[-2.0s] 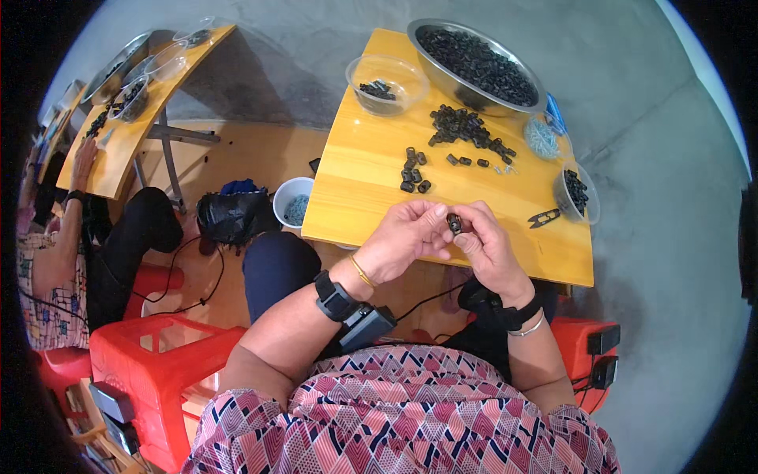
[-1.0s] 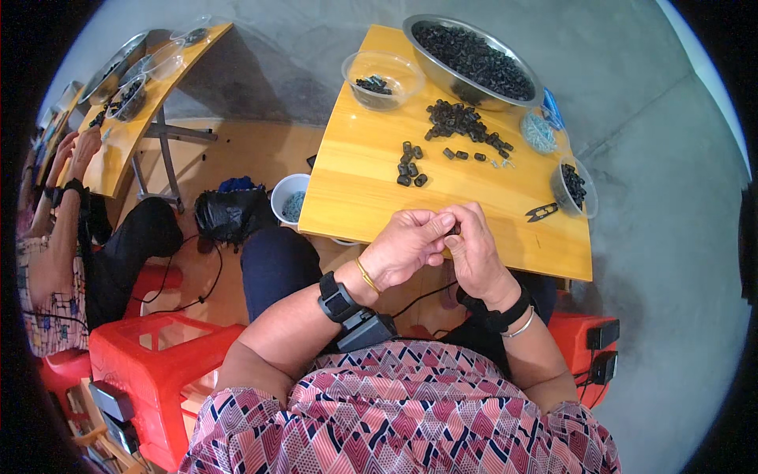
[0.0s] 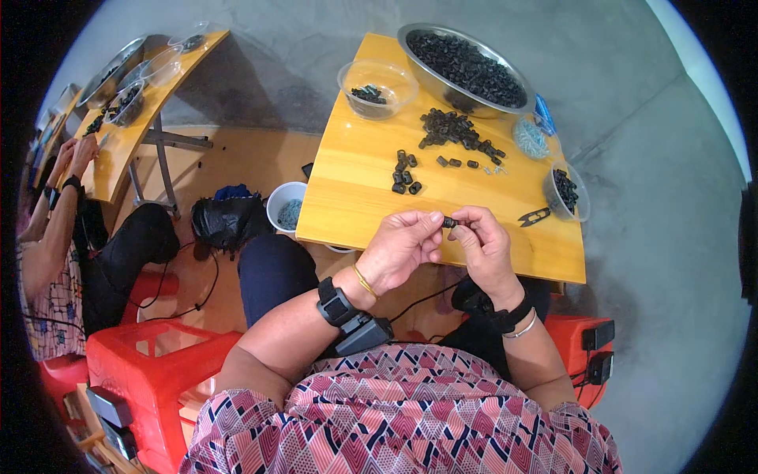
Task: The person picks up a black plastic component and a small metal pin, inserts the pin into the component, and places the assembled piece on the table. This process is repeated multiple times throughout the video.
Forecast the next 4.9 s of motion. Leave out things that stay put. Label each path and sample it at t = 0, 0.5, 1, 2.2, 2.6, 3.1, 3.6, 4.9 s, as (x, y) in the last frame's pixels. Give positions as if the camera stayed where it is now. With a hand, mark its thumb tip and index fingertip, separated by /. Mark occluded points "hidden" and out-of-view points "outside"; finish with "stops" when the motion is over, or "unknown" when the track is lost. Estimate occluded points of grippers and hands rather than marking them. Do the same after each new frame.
black plastic barrel component: hidden hidden hidden hidden hidden (435, 154) (435, 154) (428, 217)
left hand: (433, 212)/(440, 224) (437, 220)/(444, 232) (438, 222)/(451, 225) (395, 194)/(385, 174) (391, 191)/(384, 175) (392, 191)/(387, 174) (396, 192)/(390, 175) (431, 220)/(440, 212)
right hand: (457, 229)/(457, 217) (457, 234)/(456, 222) (566, 173)/(568, 165) (433, 196)/(420, 175) (445, 155)/(431, 142) (462, 160)/(452, 146) (447, 159)/(439, 144) (516, 176)/(515, 169)

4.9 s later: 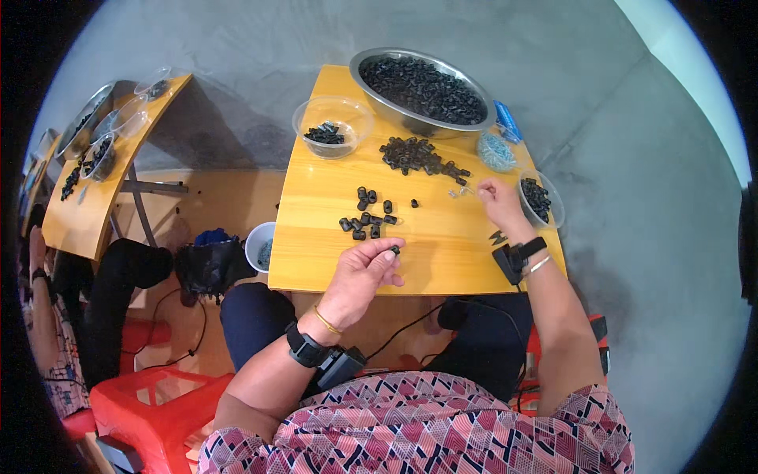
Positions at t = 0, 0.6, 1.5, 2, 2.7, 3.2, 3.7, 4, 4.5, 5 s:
black plastic barrel component: (394, 250) (397, 251) (408, 243) (414, 246) (421, 253) (425, 260) (411, 247) (407, 244) (411, 248) (413, 252)
small black plastic plunger: (415, 203) (415, 203) (415, 203) (415, 203) (415, 203) (415, 203) (417, 224) (420, 241) (412, 252) hidden
small metal spring pin: hidden hidden (432, 249) (417, 251) hidden hidden hidden hidden hidden hidden
left hand: (393, 255)/(402, 246) (393, 250)/(400, 244) (401, 259)/(408, 241) (405, 261)/(409, 249) (409, 262)/(417, 257) (411, 267)/(421, 261) (398, 254)/(407, 248) stops
right hand: (480, 192)/(478, 186) (472, 195)/(473, 194) (437, 248)/(433, 240) (423, 250)/(424, 246) (432, 257)/(431, 249) (445, 206)/(446, 199) (420, 208)/(421, 202) (424, 237)/(425, 236) (417, 247)/(419, 250) (416, 253)/(418, 256)

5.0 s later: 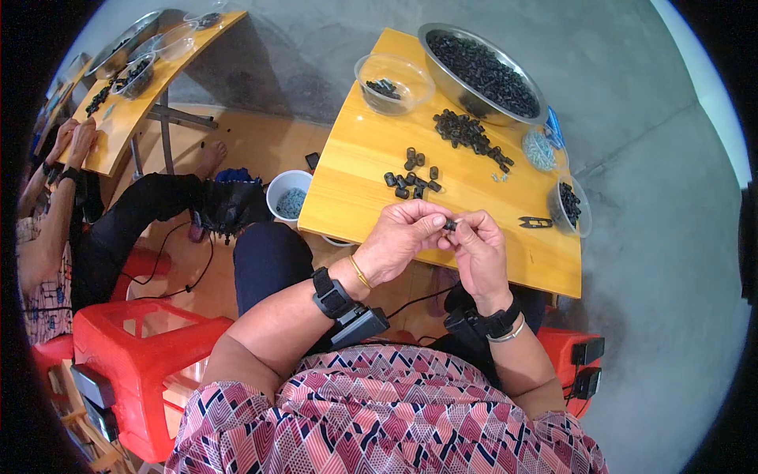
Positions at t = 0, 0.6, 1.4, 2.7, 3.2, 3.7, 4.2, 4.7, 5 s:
left hand: (439, 219)/(449, 217) (441, 215)/(444, 191) (441, 220)/(448, 203) (448, 227)/(450, 199) (446, 226)/(448, 201) (444, 220)/(451, 233) (442, 220)/(453, 227) (439, 216)/(449, 226) (442, 216)/(447, 231)
right hand: (462, 223)/(461, 227) (458, 231)/(439, 208) (475, 218)/(449, 206) (453, 232)/(444, 211) (450, 240)/(443, 215) (452, 249)/(446, 218) (458, 241)/(450, 217) (460, 232)/(462, 222) (460, 235)/(461, 222)

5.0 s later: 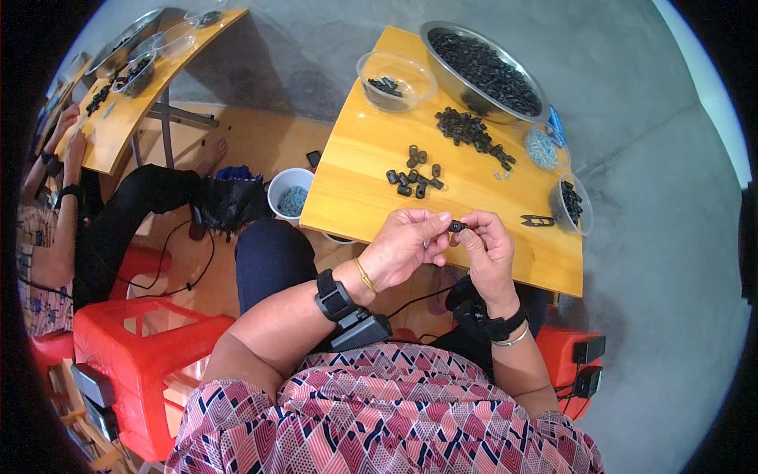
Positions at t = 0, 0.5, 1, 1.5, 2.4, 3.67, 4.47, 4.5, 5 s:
black plastic barrel component: hidden hidden hidden hidden hidden hidden (470, 192) (469, 195) (451, 220)
right hand: (462, 233)/(463, 220) (585, 203)/(587, 197) (513, 163)/(514, 153) (499, 162)/(495, 148) (499, 169)/(499, 161) (493, 176)/(491, 168) (472, 203)/(471, 188) (470, 206)/(470, 191) (461, 229)/(454, 213)

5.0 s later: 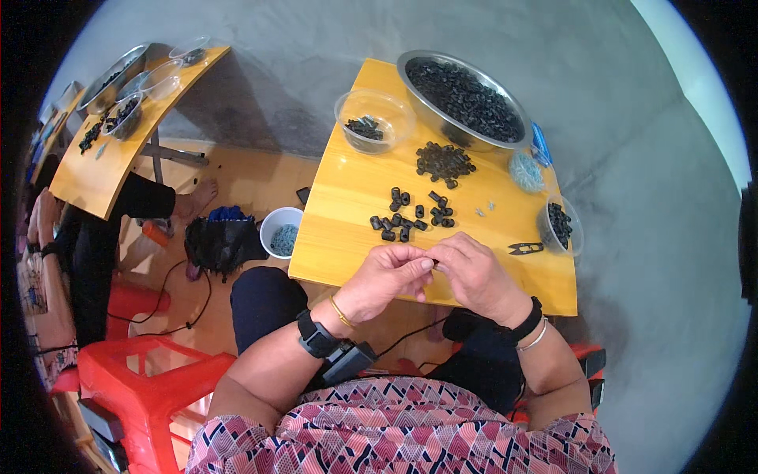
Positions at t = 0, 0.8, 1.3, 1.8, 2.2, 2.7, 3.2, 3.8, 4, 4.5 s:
black plastic barrel component: (435, 262) (423, 256) (429, 262) (430, 259) (418, 249) (422, 250) stops
left hand: (427, 260)/(435, 264) (416, 257)/(425, 253) (421, 265)/(431, 258) (423, 262)/(433, 257) (414, 249)/(423, 248) (418, 250)/(427, 247) stops
right hand: (445, 269)/(436, 256) (443, 185)/(441, 179) (496, 199)/(496, 197) (504, 192)/(505, 189) (490, 211)/(493, 199) (480, 217)/(483, 210) (491, 212)/(495, 203) (474, 206)/(472, 200) (453, 204)/(452, 201) (460, 211)/(464, 208)

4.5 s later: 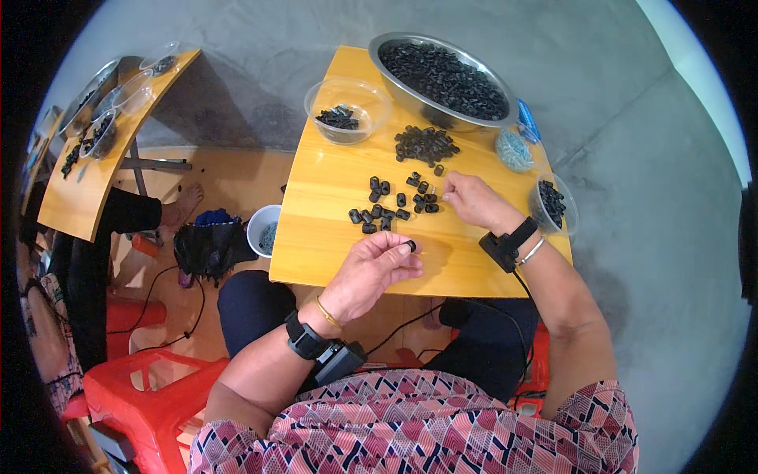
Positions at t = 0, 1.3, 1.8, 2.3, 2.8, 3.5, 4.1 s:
left hand: (404, 246)/(413, 243) (407, 248)/(416, 237) (407, 248)/(415, 241) (412, 252)/(423, 244) (415, 255)/(424, 244) stops
right hand: (447, 196)/(451, 192) (449, 248)/(441, 245) (445, 248)/(444, 240) (434, 252)/(432, 242) (436, 250)/(437, 245) (447, 240)/(445, 236) (423, 173)/(428, 170)

